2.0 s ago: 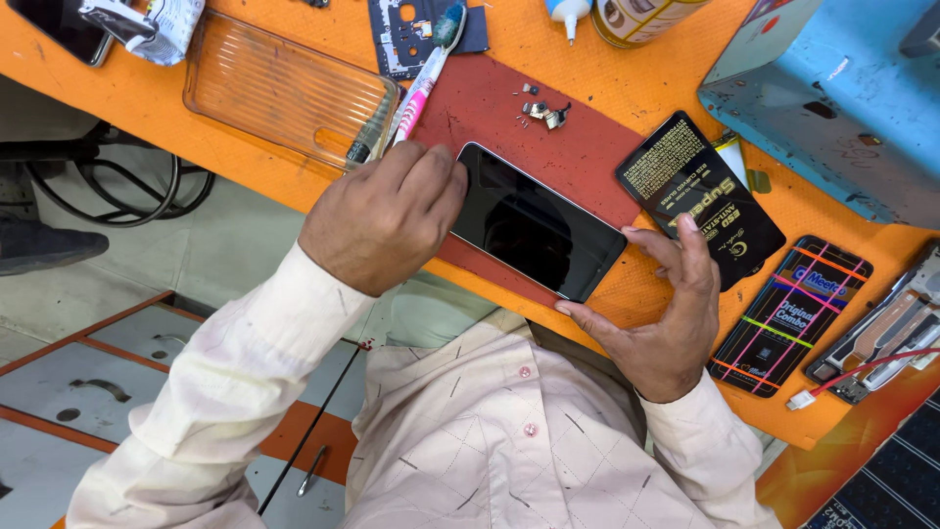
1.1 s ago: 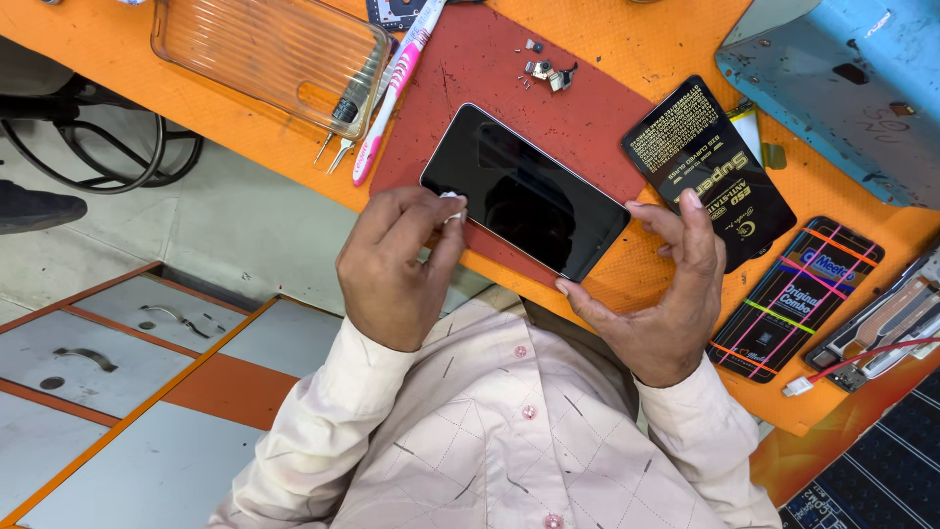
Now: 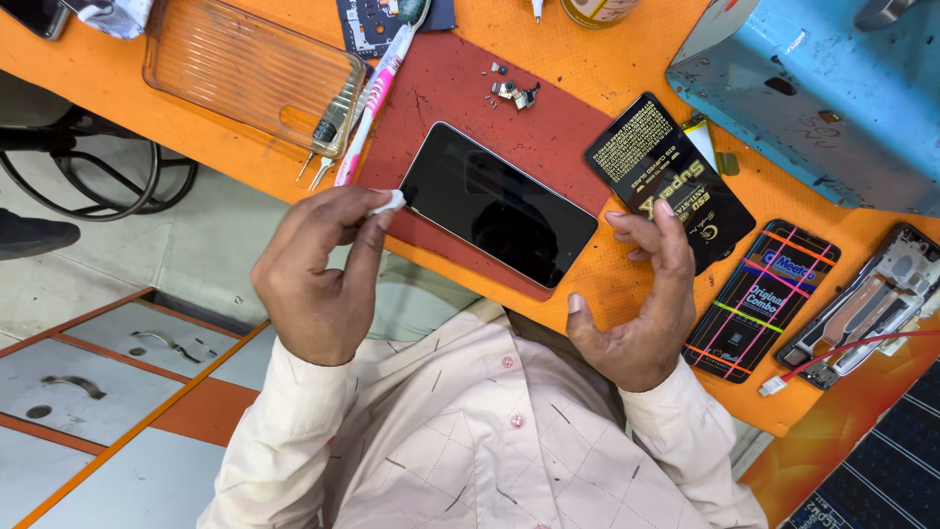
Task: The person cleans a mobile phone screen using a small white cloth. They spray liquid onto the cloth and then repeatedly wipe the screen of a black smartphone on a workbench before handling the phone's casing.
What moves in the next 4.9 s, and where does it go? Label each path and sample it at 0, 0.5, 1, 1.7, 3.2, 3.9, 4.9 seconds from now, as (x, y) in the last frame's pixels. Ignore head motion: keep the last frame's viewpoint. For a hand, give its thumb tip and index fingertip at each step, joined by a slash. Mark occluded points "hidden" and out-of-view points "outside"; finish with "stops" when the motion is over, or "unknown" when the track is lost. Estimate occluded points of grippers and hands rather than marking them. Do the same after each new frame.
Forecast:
small white cloth: (389, 203) (401, 221) (430, 228) (438, 255) (526, 254) (422, 231) (415, 186)
left hand: (385, 215)/(379, 194) (405, 238)/(382, 194) (418, 230)/(436, 206) (424, 273)/(416, 233) (525, 271)/(522, 250) (433, 239)/(423, 218) (400, 219)/(416, 198)
right hand: (573, 287)/(664, 208) (592, 281)/(676, 213) (604, 279)/(668, 220) (607, 284)/(650, 243) (539, 311)/(544, 255) (559, 300)/(602, 213) (553, 294)/(630, 204)

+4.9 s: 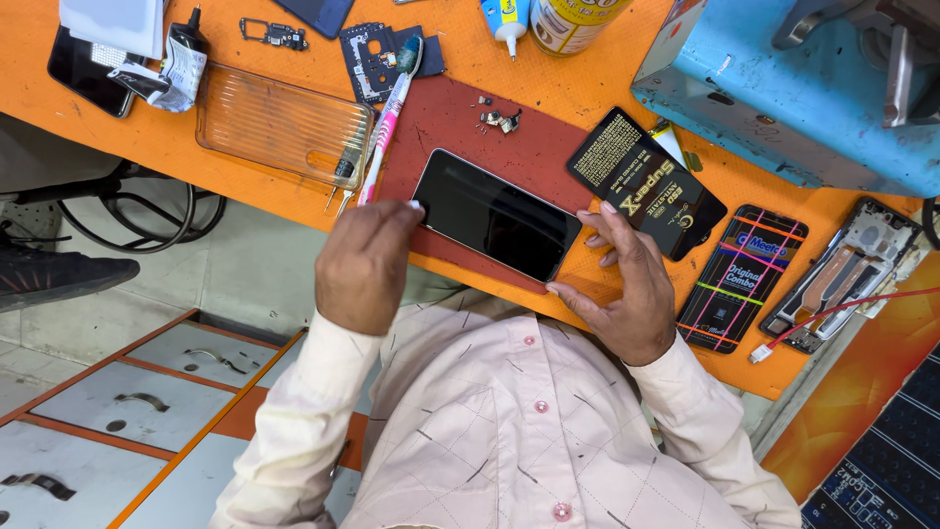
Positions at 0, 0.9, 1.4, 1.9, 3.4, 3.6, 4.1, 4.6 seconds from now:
small white cloth: (416, 204) (402, 194) (394, 188) (395, 191) (402, 185) (402, 188) hidden hidden
left hand: (405, 233)/(417, 214) (550, 332)/(561, 314) (390, 216)/(399, 190) (394, 216)/(403, 194) (391, 218)/(405, 196) (397, 213)/(408, 191) (386, 246)/(403, 225) (528, 295)/(536, 272)
right hand: (550, 290)/(607, 204) (603, 273)/(634, 227) (524, 280)/(563, 218) (527, 278)/(580, 205) (527, 281)/(590, 206) (529, 280)/(591, 205) (532, 280)/(595, 204) (597, 290)/(656, 237)

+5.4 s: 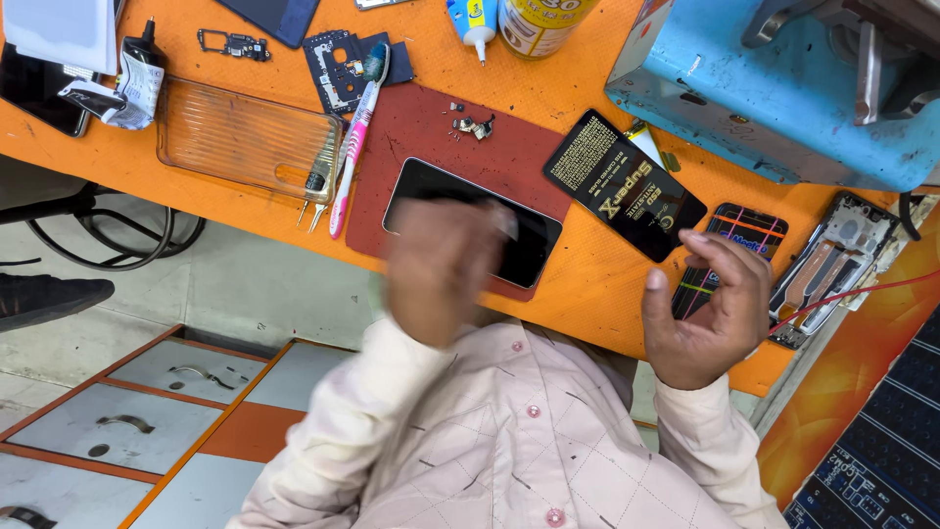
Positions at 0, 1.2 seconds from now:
small white cloth: (507, 225) (470, 204)
left hand: (490, 234)/(494, 222) (473, 220)/(475, 208)
right hand: (652, 264)/(697, 239) (625, 249)/(694, 170)

